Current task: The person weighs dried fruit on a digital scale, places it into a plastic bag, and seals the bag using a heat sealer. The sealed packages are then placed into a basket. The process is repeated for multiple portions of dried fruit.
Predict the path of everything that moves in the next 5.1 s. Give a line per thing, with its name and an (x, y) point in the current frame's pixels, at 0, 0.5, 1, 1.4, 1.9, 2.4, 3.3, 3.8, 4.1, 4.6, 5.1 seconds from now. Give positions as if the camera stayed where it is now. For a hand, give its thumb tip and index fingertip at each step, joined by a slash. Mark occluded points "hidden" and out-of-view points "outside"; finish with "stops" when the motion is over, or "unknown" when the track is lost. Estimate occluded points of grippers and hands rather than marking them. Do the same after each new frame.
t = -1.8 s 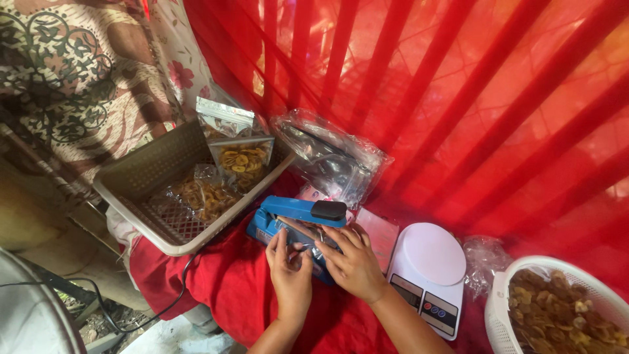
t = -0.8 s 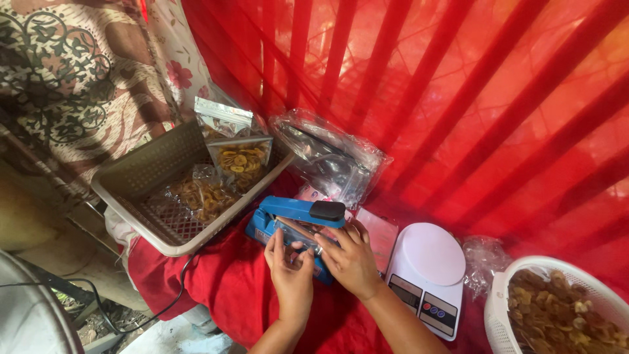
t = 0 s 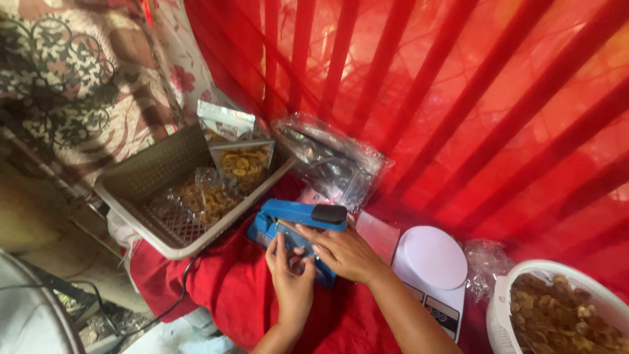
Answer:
right hand: (318, 250)/(301, 227) (317, 246)/(301, 224) (361, 213)/(349, 191) (344, 245)/(351, 216) (322, 262)/(319, 246) (322, 266)/(317, 255) (336, 253)/(333, 235) (336, 251)/(331, 235) (336, 249)/(332, 234) (336, 250)/(331, 234) (332, 242)/(327, 224)

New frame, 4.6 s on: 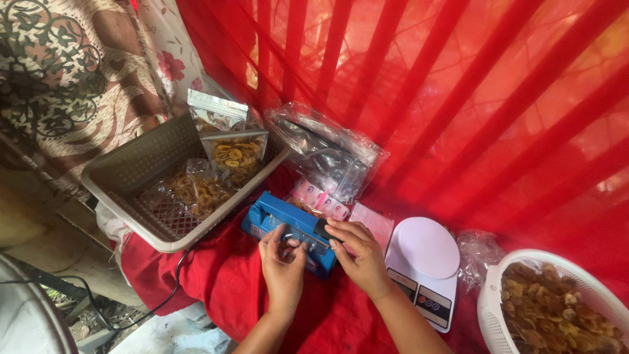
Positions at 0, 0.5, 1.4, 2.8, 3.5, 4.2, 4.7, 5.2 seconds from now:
small clear bag of dried fruit: (301, 236) (302, 236) (297, 238) (295, 234) (303, 232) (421, 253) (429, 253) (425, 246)
left hand: (305, 245)/(286, 225) (305, 244)/(286, 224) (307, 245)/(279, 222) (303, 239)/(305, 247) (306, 238)/(310, 244) (415, 222)/(413, 209) (417, 245)/(425, 229) (403, 225)/(409, 225)

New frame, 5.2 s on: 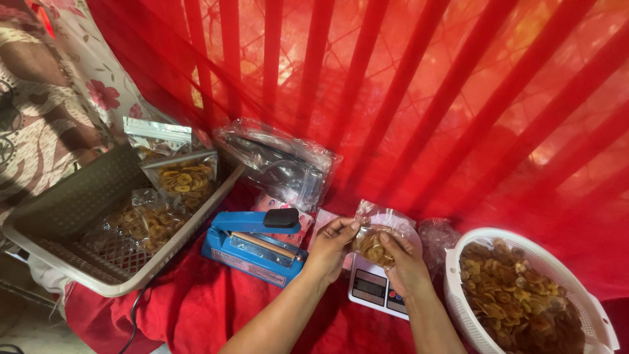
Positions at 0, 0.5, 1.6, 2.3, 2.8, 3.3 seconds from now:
left hand: (356, 224)/(361, 222) (365, 236)/(367, 227) (367, 237)/(366, 233) (362, 234)/(366, 224) stops

